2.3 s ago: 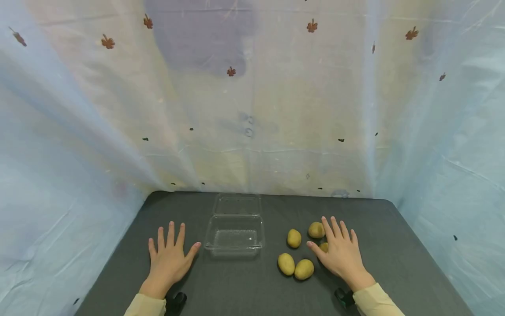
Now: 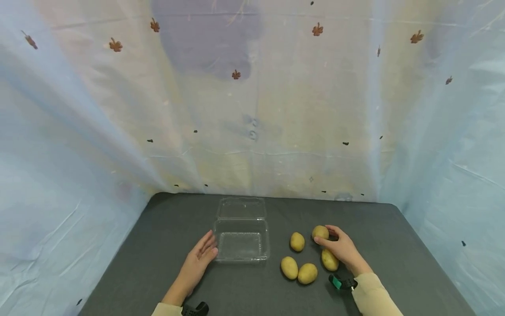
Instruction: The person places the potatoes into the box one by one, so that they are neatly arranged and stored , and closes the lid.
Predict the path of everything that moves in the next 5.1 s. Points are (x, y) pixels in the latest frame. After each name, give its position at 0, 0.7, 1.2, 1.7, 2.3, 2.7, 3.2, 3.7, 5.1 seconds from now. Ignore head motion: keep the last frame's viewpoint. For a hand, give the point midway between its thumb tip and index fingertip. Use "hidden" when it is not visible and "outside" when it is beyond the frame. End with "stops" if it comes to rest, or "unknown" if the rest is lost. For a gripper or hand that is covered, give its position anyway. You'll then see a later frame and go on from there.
round brownish potato: (320, 233) (321, 234) (322, 234) (324, 233) (325, 234) (319, 229) (307, 225) (295, 226) (259, 230)
right hand: (318, 233) (318, 234) (319, 234) (322, 233) (324, 232) (318, 228) (305, 224) (293, 226) (256, 231)

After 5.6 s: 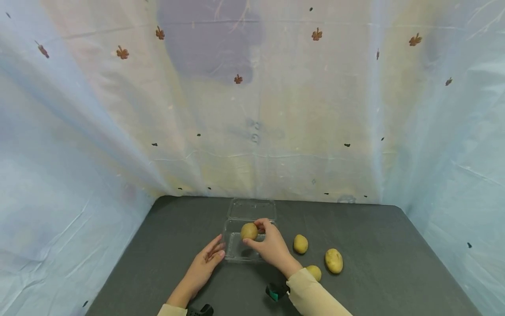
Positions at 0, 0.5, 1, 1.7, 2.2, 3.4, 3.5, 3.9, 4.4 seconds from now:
round brownish potato: (249, 232) (246, 234) (245, 237) (244, 240) (244, 239) (234, 236) stops
right hand: (245, 233) (242, 234) (240, 238) (239, 241) (241, 242) (234, 239) (235, 237) (255, 229) (299, 235)

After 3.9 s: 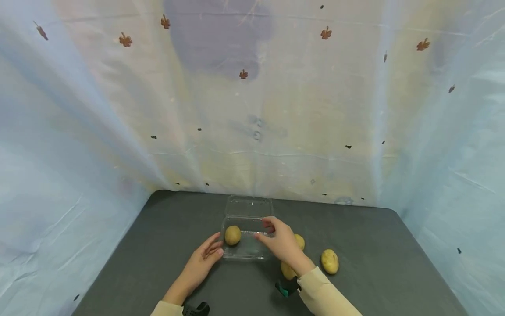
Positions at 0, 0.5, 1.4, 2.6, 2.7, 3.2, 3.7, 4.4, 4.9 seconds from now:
large oblong yellow potato: (330, 262) (330, 262) (330, 262) (329, 261) (330, 261) (329, 260) (329, 260) (326, 247) (314, 240)
right hand: (254, 228) (298, 235) (326, 251) (324, 260) (324, 260) (323, 260) (323, 259) (321, 246) (308, 239)

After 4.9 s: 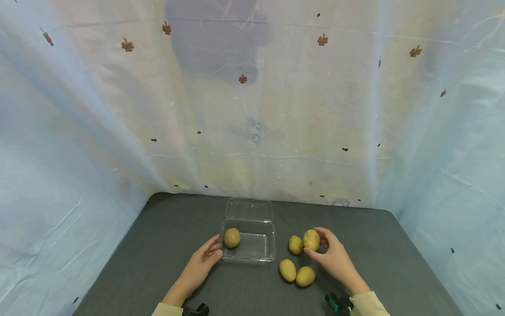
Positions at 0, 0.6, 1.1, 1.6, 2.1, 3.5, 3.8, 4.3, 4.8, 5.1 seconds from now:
large oblong yellow potato: (312, 241) (297, 238) (291, 238) (282, 238) (276, 239) (252, 235) (248, 235) stops
right hand: (306, 240) (292, 237) (286, 238) (276, 238) (270, 238) (246, 236) (242, 236) stops

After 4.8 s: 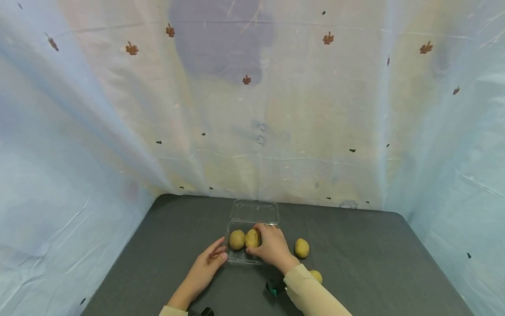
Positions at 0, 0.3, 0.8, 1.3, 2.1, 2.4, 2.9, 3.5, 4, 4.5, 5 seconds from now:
right hand: (246, 240) (247, 242) (251, 236) (276, 237) (294, 245) (296, 246) (295, 247) (295, 249) (296, 250) (296, 251) (295, 244)

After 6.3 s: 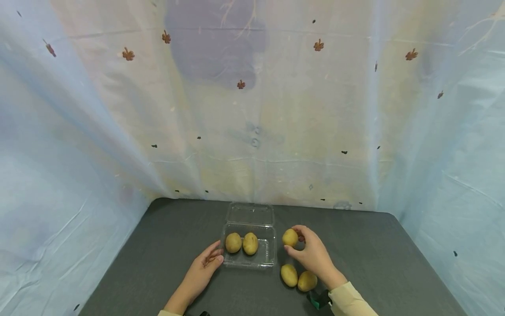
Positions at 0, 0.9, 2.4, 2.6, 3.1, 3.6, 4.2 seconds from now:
small yellow potato: (290, 238) (268, 236) (264, 242) stops
right hand: (285, 239) (263, 238) (258, 243) (260, 241) (274, 245) (285, 251) (295, 264)

